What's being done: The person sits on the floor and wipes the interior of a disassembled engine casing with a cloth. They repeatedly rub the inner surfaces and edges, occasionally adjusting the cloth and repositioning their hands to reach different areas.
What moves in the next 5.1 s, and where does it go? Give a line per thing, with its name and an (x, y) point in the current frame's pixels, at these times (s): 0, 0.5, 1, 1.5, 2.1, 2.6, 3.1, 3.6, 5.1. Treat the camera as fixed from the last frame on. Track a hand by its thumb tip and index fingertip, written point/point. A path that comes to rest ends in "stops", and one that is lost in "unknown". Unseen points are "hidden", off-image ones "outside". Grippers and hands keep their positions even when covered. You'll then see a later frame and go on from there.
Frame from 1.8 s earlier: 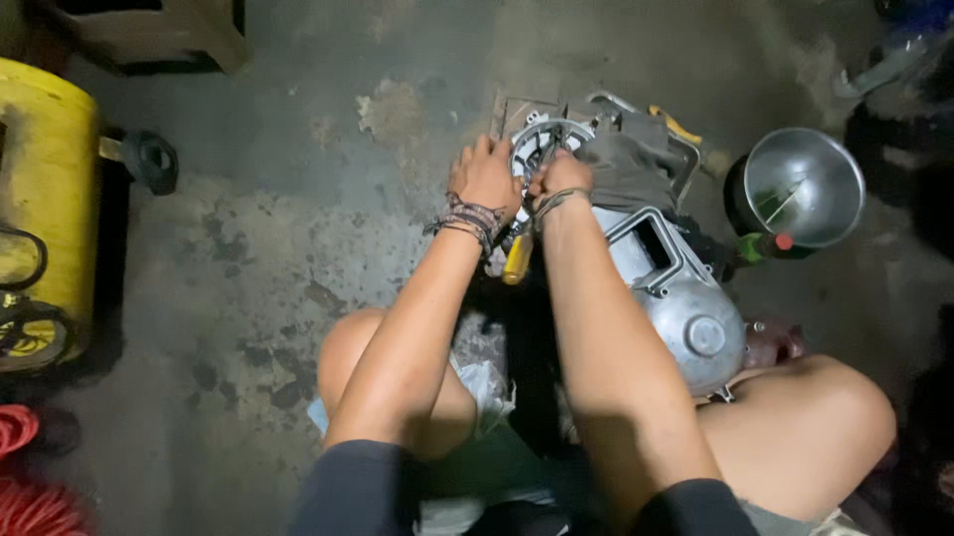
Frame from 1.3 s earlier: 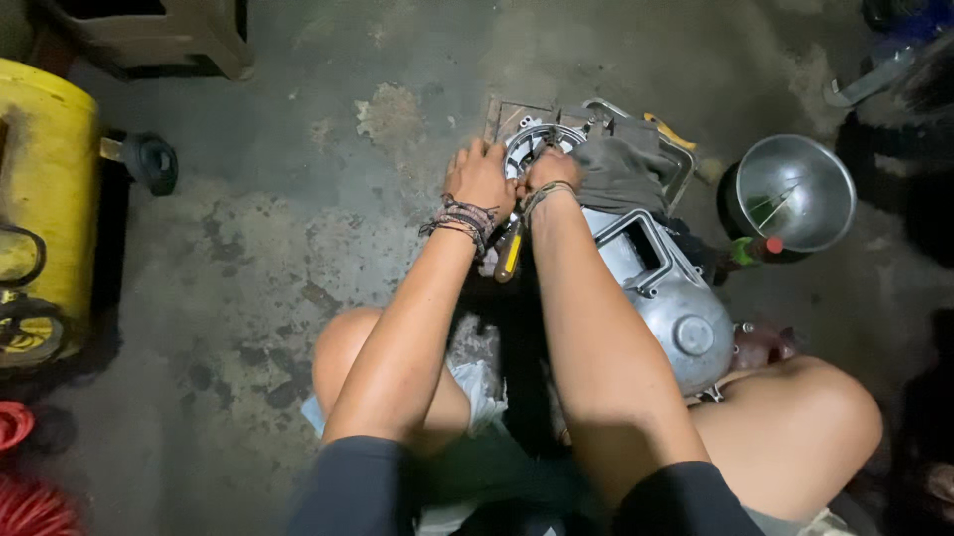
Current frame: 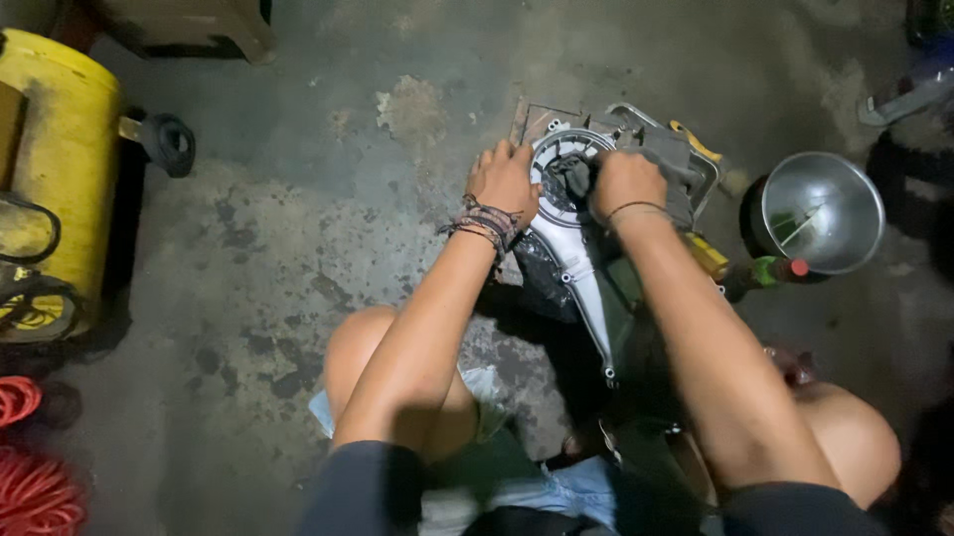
silver engine casing: (611, 268) (645, 274) (613, 274) (622, 277) (617, 278) (619, 280) (614, 271) stops
gray cloth: (648, 161) (643, 177) (619, 181) (638, 169) (646, 165) (633, 173) (648, 167) (657, 170) (636, 169)
yellow-handled screwdriver: (681, 238) (702, 245) (722, 251) (710, 244) (716, 238) (700, 240) (711, 233) stops
left hand: (538, 190)/(527, 163) (538, 186)/(529, 161) (554, 175)/(554, 139) (585, 129)/(580, 122) (594, 127)/(584, 127) (587, 133)/(579, 129) (602, 149)/(590, 137) (602, 143)/(592, 133) (592, 157)/(604, 133)
right hand: (607, 176)/(596, 171) (582, 186)/(572, 171) (652, 198)/(652, 183) (647, 195)/(639, 183) (645, 194)/(635, 186) (644, 193)/(634, 184) (642, 193)/(635, 190) (645, 188)/(634, 183) (647, 188)/(642, 179)

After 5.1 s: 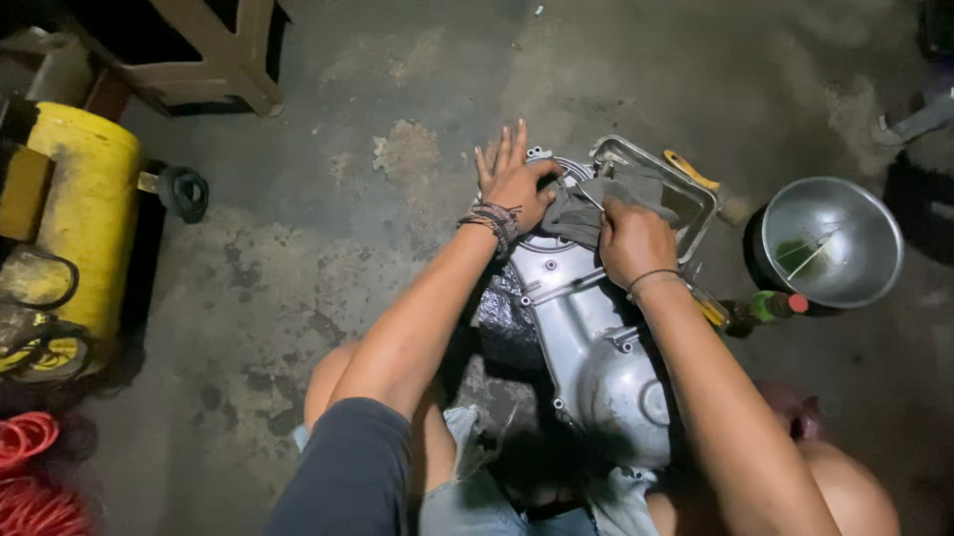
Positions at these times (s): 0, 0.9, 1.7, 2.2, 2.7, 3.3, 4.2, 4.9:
silver engine casing: (581, 305) (580, 306) (580, 305) (585, 310) (598, 308) (602, 275) (607, 274) (625, 271)
gray cloth: (596, 205) (595, 203) (591, 209) (597, 209) (660, 238) (660, 200) (608, 187) (570, 208)
yellow-handled screwdriver: (674, 275) (673, 277) (672, 271) (676, 264) (725, 257) (781, 250) hidden (655, 297)
left hand: (554, 194)/(564, 170) (541, 207)/(535, 169) (540, 232)/(512, 208) (551, 233)/(565, 205) (508, 204)/(503, 178) (495, 238)/(477, 209) (497, 243)/(474, 225) (488, 247)/(473, 226)
right hand: (607, 225)/(604, 215) (605, 222)/(606, 220) (602, 217)/(601, 222) (586, 225)/(590, 201) (642, 263)/(690, 260) (661, 257)/(687, 213) (643, 101)/(663, 114) (539, 242)/(557, 237)

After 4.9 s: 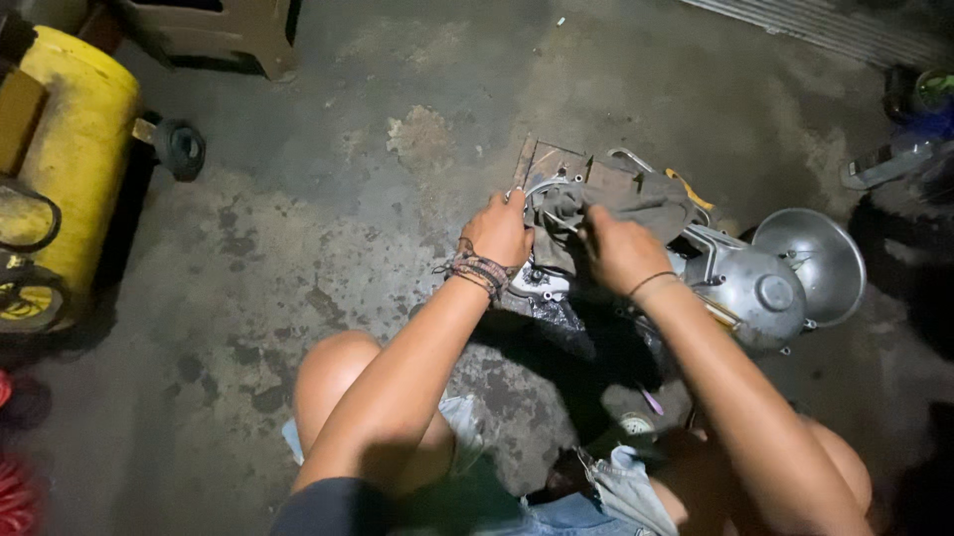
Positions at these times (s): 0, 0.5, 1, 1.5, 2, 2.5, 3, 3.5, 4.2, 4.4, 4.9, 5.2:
silver engine casing: (663, 268) (655, 270) (655, 279) (656, 280) (663, 278) (673, 270) (657, 293) (666, 277) stops
gray cloth: (614, 204) (621, 209) (620, 218) (625, 220) (624, 211) (627, 219) (592, 229) (634, 212) (623, 217) stops
yellow-handled screwdriver: (689, 295) (605, 304) (546, 310) (580, 278) (619, 239) (571, 207) (701, 181) (659, 263) (664, 276) (665, 277) (644, 290) (648, 286)
left hand: (530, 234)/(517, 212) (525, 229)/(517, 212) (526, 231)/(539, 208) (530, 230)/(536, 208) (518, 233)/(529, 202) (510, 233)/(517, 196) (526, 228)/(522, 200) stops
right hand: (581, 234)/(597, 231) (558, 222)/(564, 229) (546, 225)/(547, 214) (567, 229)/(564, 219) (540, 208)/(541, 217) (514, 184)/(524, 191) (596, 175)/(597, 191) (577, 216)/(572, 219) (569, 242)/(562, 234) (576, 244)/(570, 228) (561, 229)/(552, 223) (558, 243)/(555, 232)

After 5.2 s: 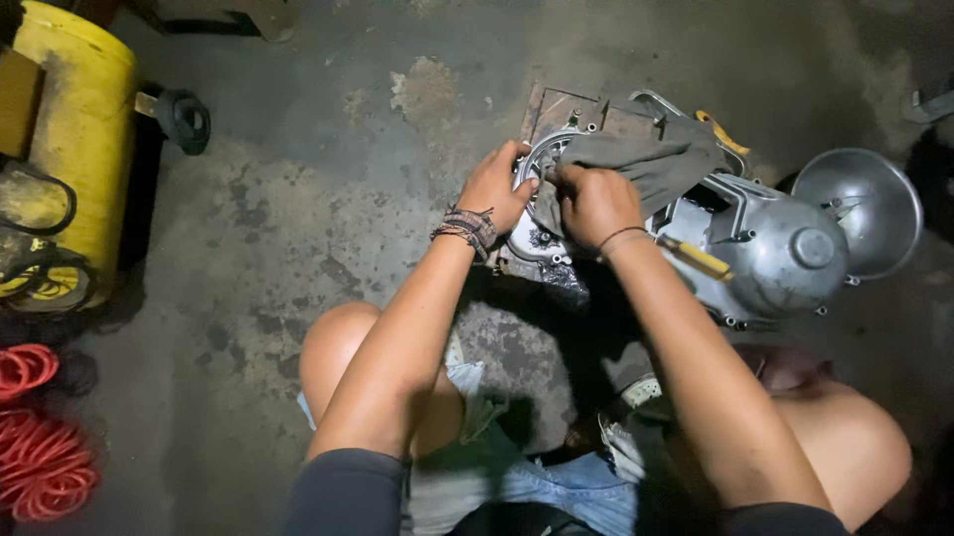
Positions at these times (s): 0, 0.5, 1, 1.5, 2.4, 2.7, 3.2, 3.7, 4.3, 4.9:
gray cloth: (641, 164) (639, 163) (638, 170) (642, 169) (640, 166) (641, 161) (647, 164) (646, 163) (643, 168) (596, 164)
yellow-handled screwdriver: (663, 240) (657, 260) hidden hidden (663, 247) (662, 251) (652, 267) (654, 255) (639, 259) (623, 263)
right hand: (565, 198)/(562, 186) (571, 188)/(569, 178) (570, 155)/(564, 162) (573, 172)/(566, 164) (586, 188)/(580, 172) (575, 189)/(571, 180) (579, 179)/(575, 168) (572, 177)/(567, 170) (564, 173)/(563, 168) (628, 142)/(628, 129)

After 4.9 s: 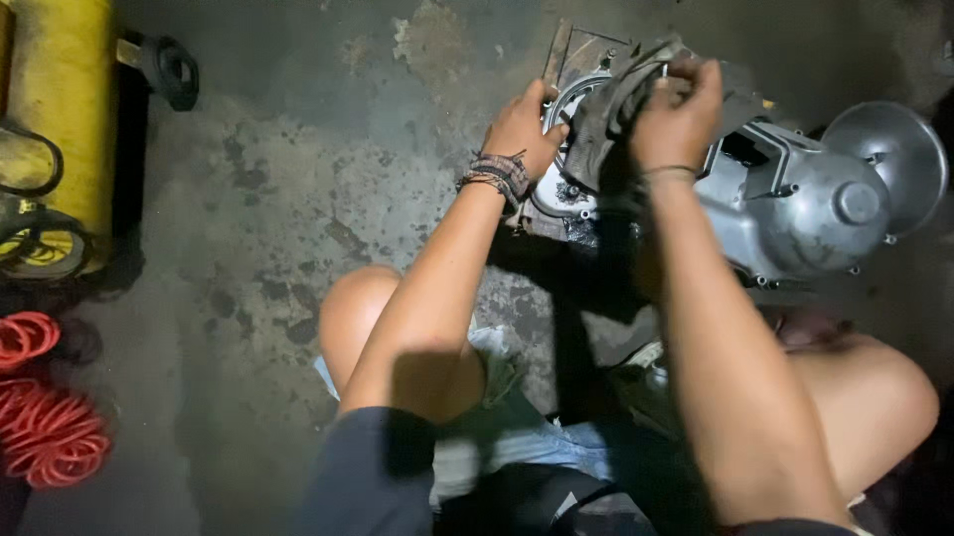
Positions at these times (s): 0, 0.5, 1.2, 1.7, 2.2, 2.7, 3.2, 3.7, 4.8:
gray cloth: (626, 116) (638, 121) (678, 109) (687, 114) (690, 108) (650, 126) (643, 155) (647, 110) (674, 108)
yellow-handled screwdriver: (651, 223) (746, 225) (694, 221) (697, 199) (699, 178) (816, 182) (851, 144) (743, 125) (721, 144)
right hand: (663, 91)/(665, 76) (642, 148)/(631, 113) (614, 120)/(603, 107) (606, 115)/(597, 106) (612, 101)/(606, 113) (668, 156)/(665, 129) (701, 147)/(711, 147) (623, 107)/(623, 121) (609, 141)/(600, 123)

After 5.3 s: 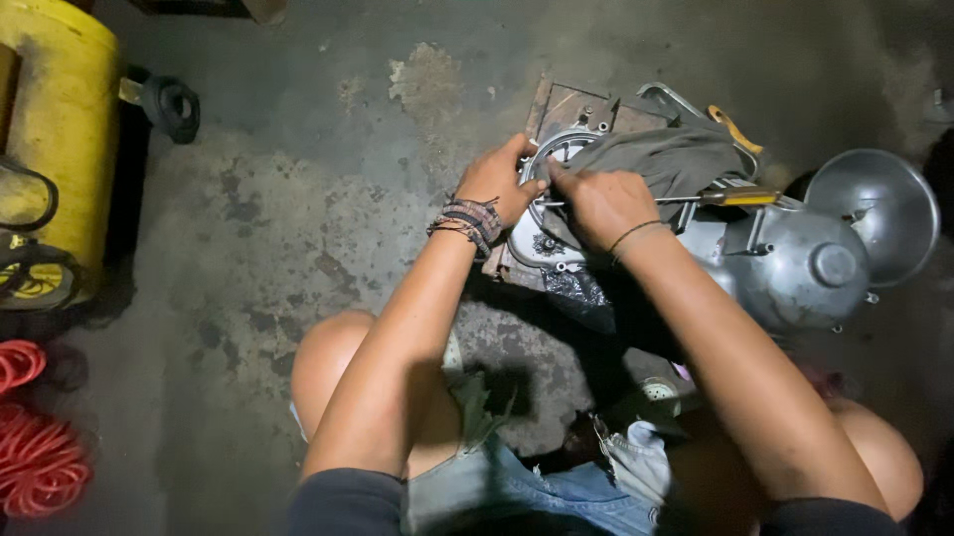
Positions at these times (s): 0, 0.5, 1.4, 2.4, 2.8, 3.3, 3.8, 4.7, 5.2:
gray cloth: (648, 164) (639, 168) (626, 172) (648, 161) (631, 196) (611, 206) (622, 197) (619, 197) (637, 189)
yellow-handled screwdriver: (689, 198) (690, 202) (717, 156) (743, 179) (764, 230) (763, 214) (803, 180) (481, 210) (472, 169)
left hand: (542, 183)/(535, 153) (542, 179)/(537, 154) (536, 184)/(535, 152) (537, 181)/(534, 152) (540, 183)/(536, 157) (561, 183)/(573, 170) (583, 188)/(592, 159) (576, 174)/(577, 170) (546, 159)/(543, 172)
right hand: (575, 201)/(553, 172) (574, 206)/(559, 191) (606, 183)/(604, 189) (606, 174)/(610, 185) (654, 230)/(656, 219) (628, 182)/(635, 171) (634, 103)/(672, 109) (663, 157)/(688, 129) (669, 174)/(702, 173)

